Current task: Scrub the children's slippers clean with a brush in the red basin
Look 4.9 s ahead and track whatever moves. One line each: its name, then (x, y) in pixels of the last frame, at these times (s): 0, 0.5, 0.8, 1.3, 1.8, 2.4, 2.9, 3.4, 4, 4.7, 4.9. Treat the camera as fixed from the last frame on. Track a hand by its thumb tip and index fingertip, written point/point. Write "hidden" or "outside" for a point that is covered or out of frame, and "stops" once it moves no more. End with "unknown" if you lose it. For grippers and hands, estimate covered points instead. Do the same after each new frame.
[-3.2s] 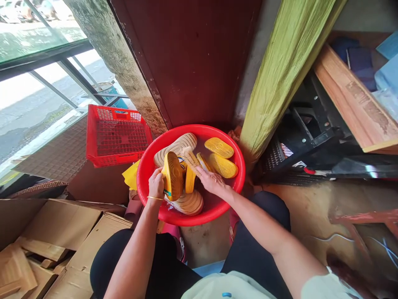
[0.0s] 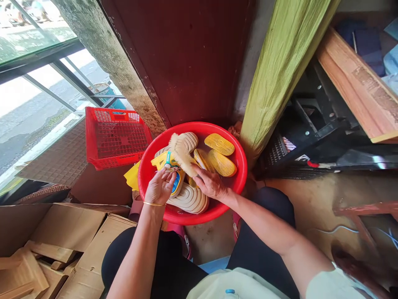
scrub brush with light blue handle: (185, 159) (189, 154) (208, 144) (208, 149) (211, 137) (225, 133) (186, 191) (196, 180) (194, 178) (197, 171) (199, 165)
yellow child's slipper with blue insole: (178, 181) (178, 181) (178, 181) (178, 181) (177, 174) (207, 162) (203, 162) stops
yellow child's slipper with teal insole: (165, 159) (166, 167) (183, 157) (201, 171) (208, 164) (220, 159) stops
cream clog with ridged sole: (188, 198) (188, 198) (188, 198) (188, 198) (188, 198) (188, 198) (179, 192) (177, 189) (171, 182) (167, 183) (167, 185)
left hand: (167, 166)/(168, 166) (175, 166)/(173, 176) (177, 166)/(175, 167) (197, 170)/(197, 165) (171, 176)/(169, 172) (205, 171)/(202, 161) (160, 187)/(158, 185) (170, 190)/(163, 179) (188, 187)/(169, 175) (183, 183)/(166, 174) (173, 181)/(158, 172)
right hand: (196, 178)/(190, 164) (200, 174)/(194, 162) (210, 161)/(210, 146) (206, 167)/(210, 148) (217, 160)/(216, 140) (224, 152)/(225, 136) (200, 199)/(189, 191) (205, 189)/(196, 183) (207, 192)/(202, 189) (209, 179)/(200, 171) (210, 174)/(201, 165)

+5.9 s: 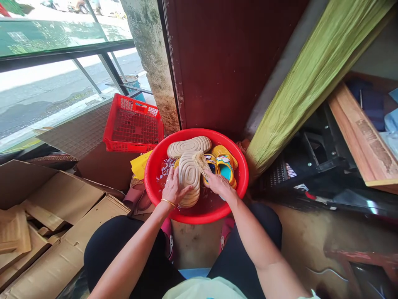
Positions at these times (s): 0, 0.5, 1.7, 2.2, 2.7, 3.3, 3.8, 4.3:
scrub brush with light blue handle: (204, 167) (196, 186) (195, 167) (189, 183) (189, 180) (178, 187) (174, 182) (181, 173)
cream clog with ridged sole: (189, 178) (189, 177) (184, 180) (181, 170) (181, 171) (180, 172) stops
left hand: (191, 187)/(181, 171) (187, 189)/(183, 176) (181, 184)/(175, 176) (160, 167)/(170, 173) unknown
right hand: (210, 180)/(205, 170) (200, 197)/(195, 184) (198, 175)/(194, 167) (200, 196)/(193, 185) (195, 189)/(190, 179) (191, 204)/(180, 192) (186, 197)/(177, 189) (186, 187)/(180, 177)

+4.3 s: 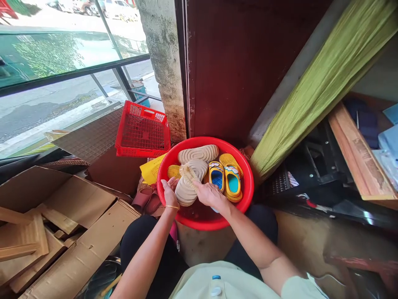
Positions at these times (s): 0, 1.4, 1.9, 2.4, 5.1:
scrub brush with light blue handle: (194, 182) (194, 178) (213, 165) hidden (208, 170)
left hand: (162, 180)/(176, 178) (169, 182)/(169, 175) (196, 194)/(181, 176) (195, 192)/(187, 182) (196, 186)/(197, 186)
right hand: (199, 195)/(193, 185) (203, 191)/(196, 180) (214, 179)/(209, 170) unknown

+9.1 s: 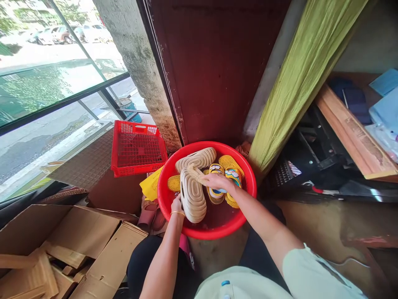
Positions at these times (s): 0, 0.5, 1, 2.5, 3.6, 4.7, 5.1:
scrub brush with light blue handle: (200, 176) (204, 184) (223, 194) (206, 192) (201, 192) (217, 177) (217, 175)
cream clog with ridged sole: (193, 195) (193, 196) (189, 184) (237, 169) stops
yellow slipper with textured sole: (175, 183) (175, 183) (175, 183) (187, 184) (187, 196) (190, 187) (191, 186)
left hand: (183, 194)/(184, 193) (184, 194)/(184, 193) (184, 185)/(187, 183) (189, 197)/(179, 180) (188, 202)/(182, 193) (173, 188)/(177, 187) (176, 187)/(181, 187)
right hand: (207, 183)/(202, 183) (206, 191)/(201, 188) (230, 205)/(224, 195) (211, 203)/(207, 193) (202, 200)/(198, 195) (210, 184)/(217, 174) (213, 183)/(215, 175)

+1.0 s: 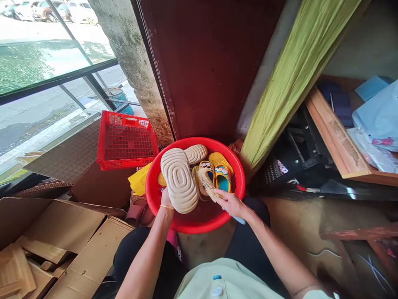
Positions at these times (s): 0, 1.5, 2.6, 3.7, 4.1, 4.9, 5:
scrub brush with light blue handle: (211, 189) (196, 187) (191, 188) (206, 172) (206, 170) (203, 186) (203, 183)
cream clog with ridged sole: (179, 179) (227, 165) stops
yellow slipper with textured sole: (162, 179) (176, 179) (176, 190) (178, 182) (180, 181) (176, 187) (176, 187)
left hand: (173, 180)/(177, 178) (179, 192)/(169, 174) (177, 196)/(171, 188) (161, 183)/(166, 182) (165, 181)/(170, 182) (157, 183)/(175, 177) (159, 182)/(174, 178)
right hand: (218, 200)/(212, 190) (199, 198)/(196, 188) (191, 195)/(187, 190) (199, 179)/(207, 170) (202, 178)/(205, 171) (195, 190)/(205, 181) (194, 191)/(204, 180)

